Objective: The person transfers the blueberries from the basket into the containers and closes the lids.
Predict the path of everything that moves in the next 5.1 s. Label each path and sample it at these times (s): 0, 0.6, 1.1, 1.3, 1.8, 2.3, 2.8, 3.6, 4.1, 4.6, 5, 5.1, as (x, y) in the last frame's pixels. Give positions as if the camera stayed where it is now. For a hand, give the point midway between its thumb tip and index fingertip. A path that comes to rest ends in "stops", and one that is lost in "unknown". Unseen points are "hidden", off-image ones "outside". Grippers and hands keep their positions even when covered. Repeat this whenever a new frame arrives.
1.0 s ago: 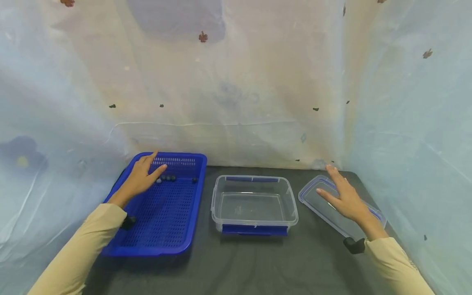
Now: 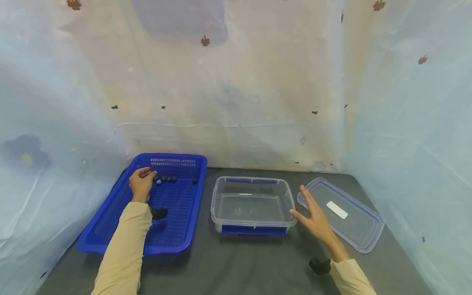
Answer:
pale blueberry: (159, 182) (159, 182) (159, 182) (160, 182) (159, 182) (160, 183) (162, 184) (160, 174) (165, 162) (182, 154) (202, 154) (207, 155)
left hand: (148, 170) (150, 179) (151, 181) (152, 182) (154, 182) (155, 183) (155, 184) (153, 173) (160, 161) (179, 152) (199, 153) (205, 155)
right hand: (294, 199) (287, 205) (284, 205) stops

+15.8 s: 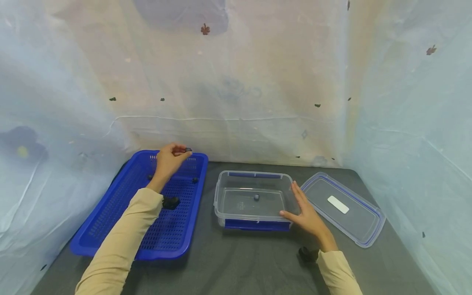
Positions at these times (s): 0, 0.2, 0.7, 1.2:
dark blueberry: (189, 150) (194, 149) (207, 147) (223, 145)
left hand: (185, 151) (191, 150) (204, 148) (220, 146)

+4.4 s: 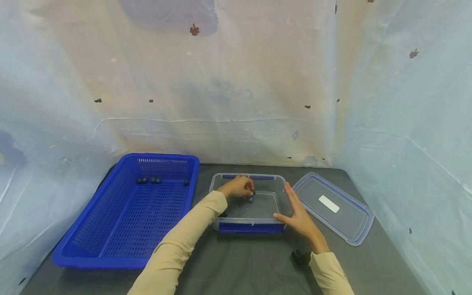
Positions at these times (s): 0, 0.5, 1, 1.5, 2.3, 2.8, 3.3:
dark blueberry: (253, 193) (253, 193) (266, 198) stops
left hand: (249, 194) (248, 194) (247, 191) (250, 184) (234, 158) (206, 146) (186, 152)

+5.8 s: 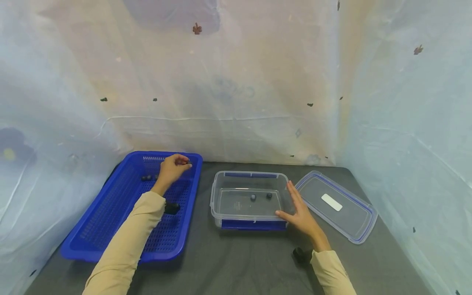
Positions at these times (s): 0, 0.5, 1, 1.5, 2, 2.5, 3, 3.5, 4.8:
dark blueberry: (190, 163) (199, 157) (221, 164) (237, 181) (244, 191) (246, 200) (242, 206) (240, 207) (239, 211)
left hand: (185, 163) (196, 157) (219, 165) (233, 183) (242, 194) (242, 201) (237, 207) (238, 203) (235, 175)

